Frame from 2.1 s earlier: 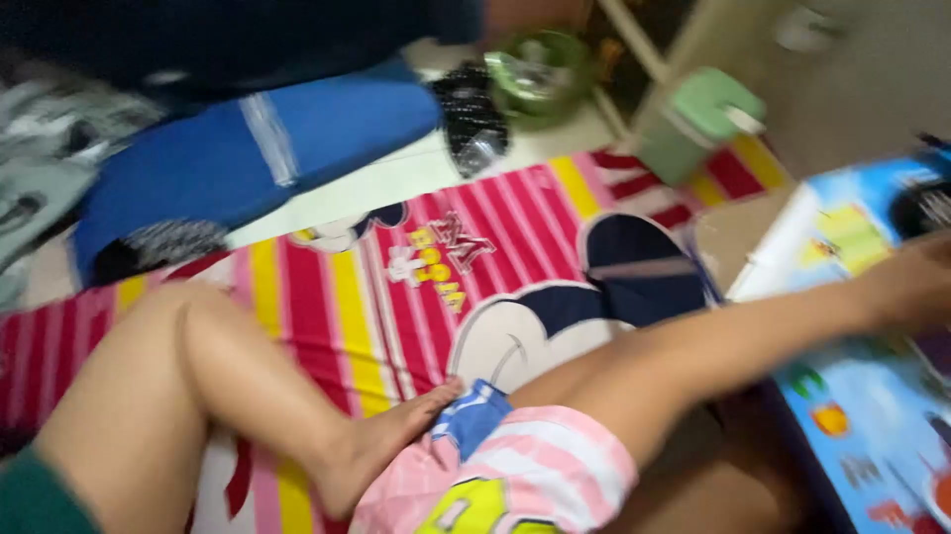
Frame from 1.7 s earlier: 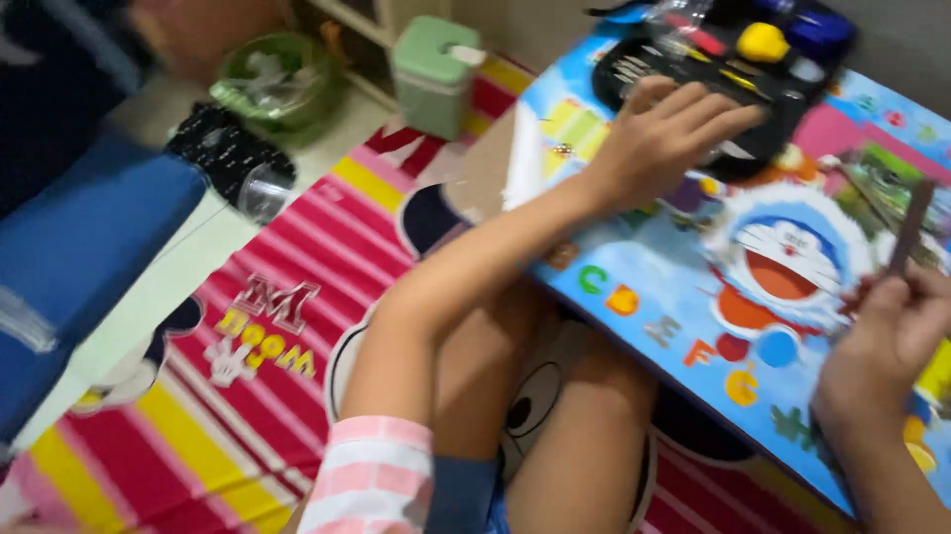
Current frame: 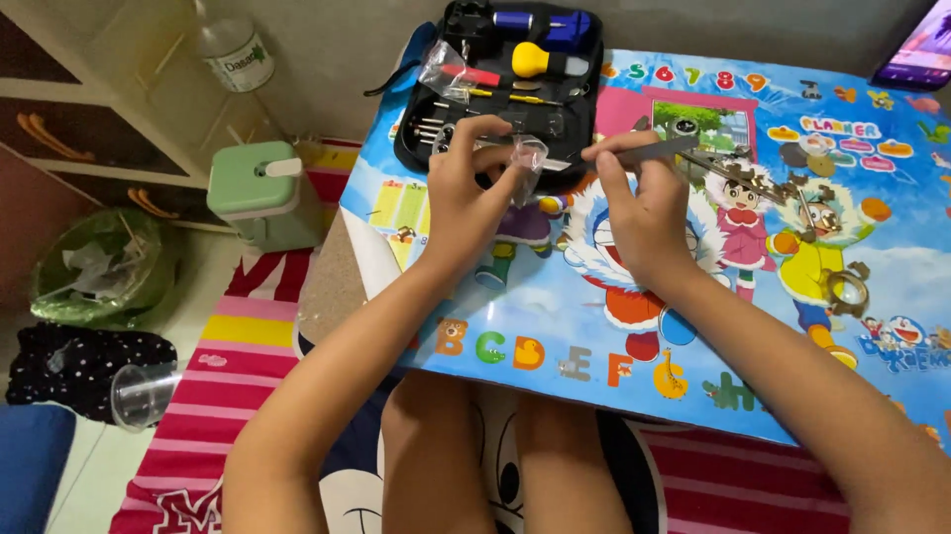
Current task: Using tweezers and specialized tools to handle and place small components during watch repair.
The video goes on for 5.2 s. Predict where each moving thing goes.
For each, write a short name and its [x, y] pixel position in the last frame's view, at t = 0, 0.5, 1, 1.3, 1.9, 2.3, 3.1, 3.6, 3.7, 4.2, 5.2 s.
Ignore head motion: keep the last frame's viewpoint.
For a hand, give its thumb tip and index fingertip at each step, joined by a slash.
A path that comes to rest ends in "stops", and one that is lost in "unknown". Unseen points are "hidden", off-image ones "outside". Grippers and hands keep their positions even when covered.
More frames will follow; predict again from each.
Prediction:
metal tweezers: [635, 154] [622, 151] [628, 154] [630, 150] [644, 148] [679, 139] [661, 160] [638, 169] [635, 169] [636, 167] [624, 173]
small clear plastic bag: [523, 163] [514, 156] [516, 153] [517, 157] [536, 178] [551, 177] [556, 192] [551, 199] [553, 198] [560, 205] [558, 206]
left hand: [525, 159]/[505, 132] [518, 153]/[489, 119] [519, 151]/[494, 122] [522, 151]/[498, 124] [539, 180]/[525, 135] [547, 183]/[534, 138] [568, 205]/[558, 169] [564, 197]/[560, 175] [563, 193]/[563, 179] [562, 192]/[569, 183] [556, 185]/[572, 177]
right hand: [605, 153]/[593, 154] [604, 152]/[587, 156] [604, 145]/[589, 153] [605, 148]/[591, 153] [630, 144]/[615, 151] [658, 129]/[637, 135] [642, 154]/[622, 139] [619, 168]/[603, 154] [618, 168]/[601, 157] [616, 162]/[601, 165] [610, 171]/[581, 195]

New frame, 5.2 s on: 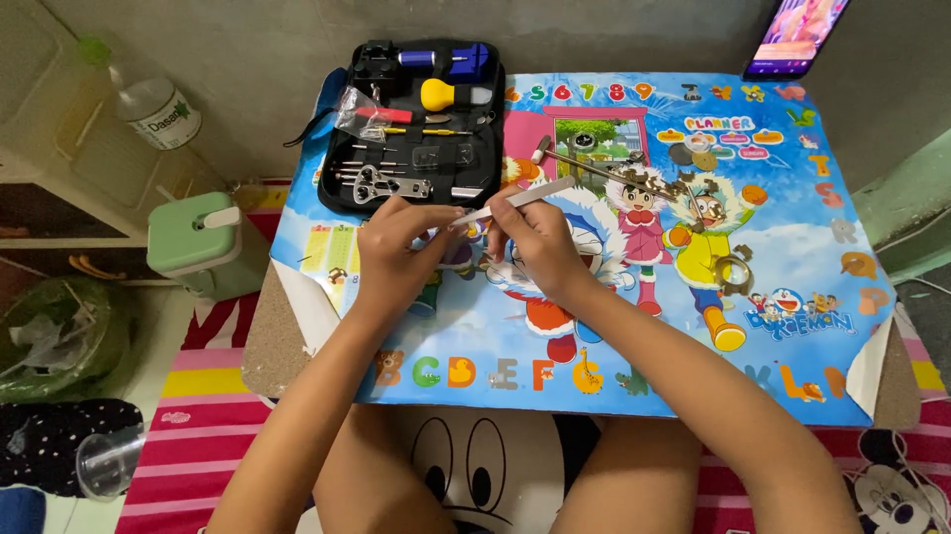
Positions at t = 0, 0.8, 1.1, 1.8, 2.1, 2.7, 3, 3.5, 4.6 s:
metal tweezers: [514, 200] [531, 189] [531, 190] [527, 202] [532, 205] [563, 284] [560, 269] [661, 154] [625, 193]
small clear plastic bag: [459, 237] [454, 234] [452, 231] [456, 228] [462, 235] [469, 232] [481, 228] [499, 268] [515, 256]
left hand: [456, 219]/[465, 211] [459, 213]/[453, 219] [457, 211]/[453, 203] [456, 215]/[449, 212] [465, 220]/[453, 217] [471, 222]/[447, 205] [472, 245]/[446, 226] [491, 270]/[496, 264] [500, 238]/[504, 241]
right hand: [499, 201]/[483, 223] [528, 182]/[505, 214] [528, 181]/[503, 209] [518, 189]/[501, 221] [529, 196]/[516, 238] [553, 289]/[548, 313] [554, 273]/[551, 301] [636, 147]/[607, 179] [621, 181]/[600, 215]

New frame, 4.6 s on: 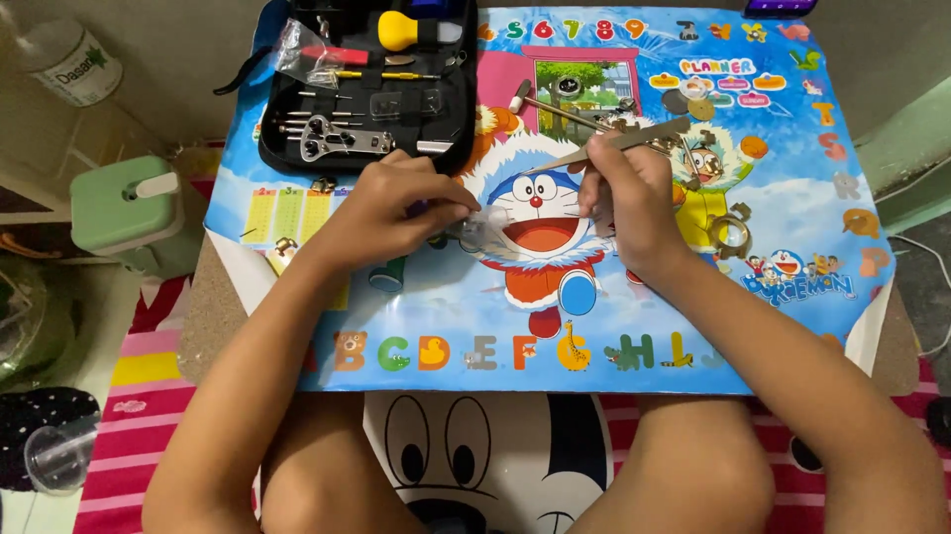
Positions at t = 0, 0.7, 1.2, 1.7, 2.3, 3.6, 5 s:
metal tweezers: [606, 150] [626, 148] [621, 148] [621, 149] [608, 150] [601, 156] [604, 309]
small clear plastic bag: [481, 228] [478, 250] [486, 248] [470, 234] [450, 205] [460, 184] [403, 160]
bunch of small metal pins: [473, 237] [459, 259] [467, 259] [456, 235] [450, 214] [472, 231] [465, 240]
left hand: [463, 208]/[468, 212] [440, 265]/[449, 245] [453, 258]/[456, 255] [449, 216]/[451, 214] [447, 185]/[451, 169] [445, 174]/[438, 164] [356, 148]/[349, 138]
right hand: [601, 136]/[578, 177] [623, 133]/[583, 153] [621, 134]/[578, 153] [617, 135]/[575, 156] [609, 138]/[570, 160] [603, 144]/[568, 166] [599, 345]/[572, 348]

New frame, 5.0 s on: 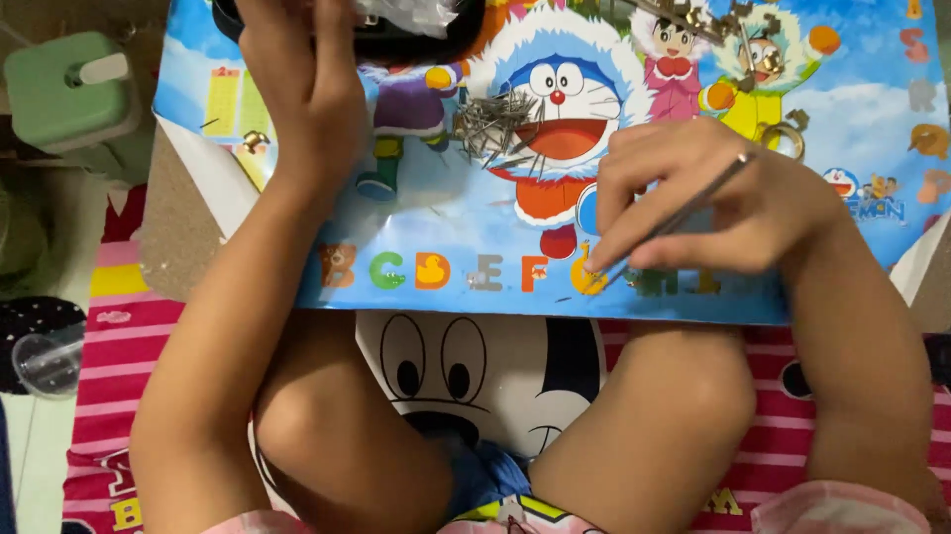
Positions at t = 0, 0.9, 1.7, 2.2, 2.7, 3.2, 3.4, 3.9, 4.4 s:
metal tweezers: [669, 223] [624, 284] [815, 22] [716, 51] [629, 158] [572, 176] stops
small clear plastic bag: [404, 15] outside [452, 26] [492, 79] [492, 62] [518, 87] [520, 83] [524, 143] [518, 152]
left hand: outside outside [441, 59]/[442, 4] [478, 94]/[487, 51] [474, 88]/[482, 44] [482, 101]/[500, 70] [483, 106]/[504, 75] [508, 171]/[524, 109] [519, 187]/[522, 126]
right hand: [640, 268]/[607, 270] [588, 299]/[572, 308] [770, 5]/[729, 19] [680, 38]/[643, 39] [594, 121]/[590, 127] [561, 127]/[552, 122] [557, 136]/[542, 129] [551, 163]/[544, 159] [516, 164]/[527, 162]

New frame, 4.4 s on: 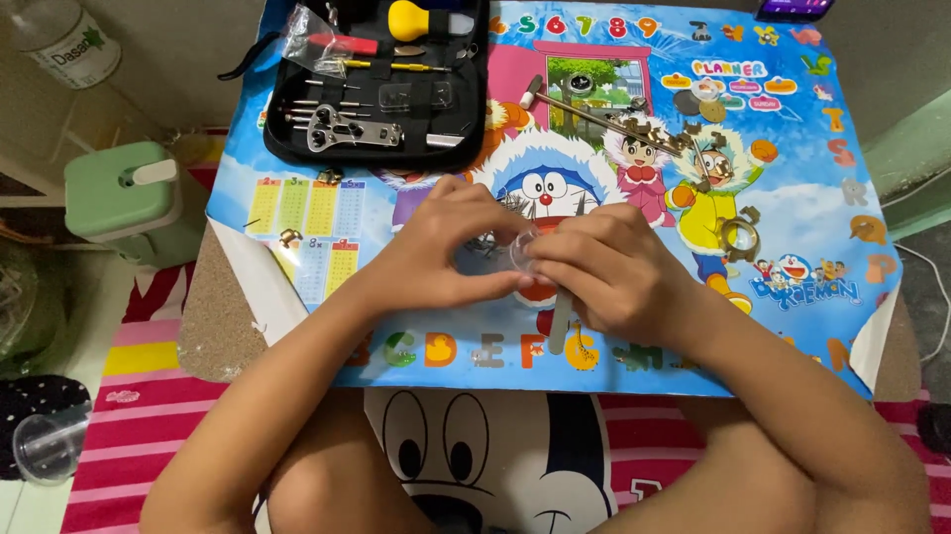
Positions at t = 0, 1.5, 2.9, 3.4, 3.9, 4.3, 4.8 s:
metal tweezers: [562, 314] hidden hidden hidden hidden [466, 371] [567, 356]
small clear plastic bag: [529, 258] [501, 199] [468, 169] [465, 173] [422, 154] [405, 152] [390, 177]
left hand: [532, 287]/[532, 237] [498, 232]/[504, 201] [472, 193]/[471, 179] [468, 200]/[472, 175] [418, 168]/[425, 138] [386, 155]/[405, 132] [390, 191]/[382, 151]
right hand: [528, 268]/[537, 265] [837, 11]/outside outside outside unknown

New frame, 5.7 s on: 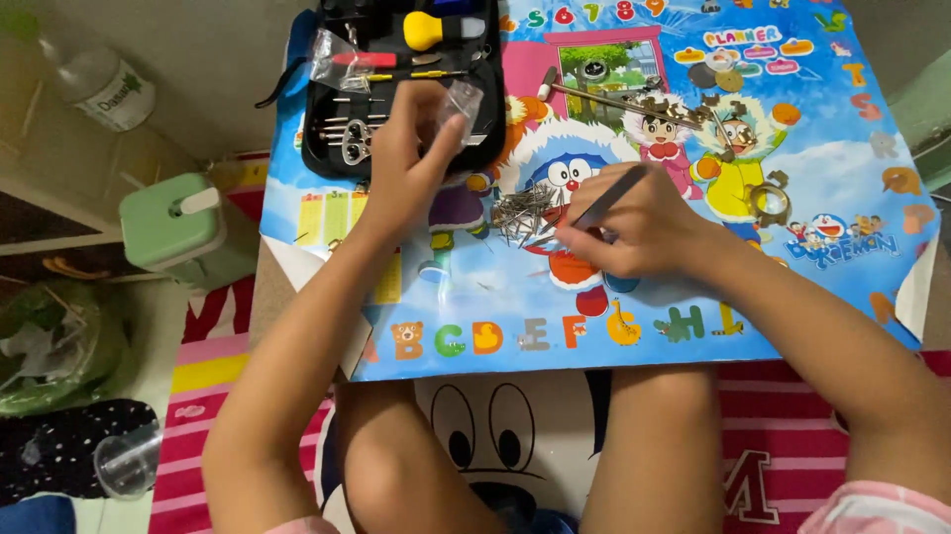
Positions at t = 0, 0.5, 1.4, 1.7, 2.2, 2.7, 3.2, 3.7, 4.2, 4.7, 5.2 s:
metal tweezers: [599, 206] [600, 195] [597, 184] [596, 182] [611, 176] [676, 137] [675, 139] [618, 181] [614, 180] [607, 200] [710, 138]
small clear plastic bag: [458, 111] [467, 133] [469, 140] [468, 140] [471, 143] [524, 187] [530, 191] [504, 159] [489, 143] [498, 153] [521, 190]
left hand: [463, 128]/[450, 104] [475, 161]/[467, 122] [480, 170]/[474, 131] [479, 167]/[471, 131] [484, 166]/[476, 131] [525, 209]/[524, 162] [530, 212]/[534, 164] [510, 184]/[507, 129] [495, 179]/[490, 118] [506, 186]/[500, 128] [521, 213]/[526, 156]
right hand: [563, 232]/[583, 237] [565, 219]/[590, 228] [567, 212]/[573, 212] [563, 208]/[574, 215] [572, 186]/[588, 210] [627, 141]/[599, 186] [619, 148]/[594, 185] [576, 203]/[600, 221] [581, 211]/[586, 212] [571, 215]/[595, 223] [645, 135]/[623, 185]

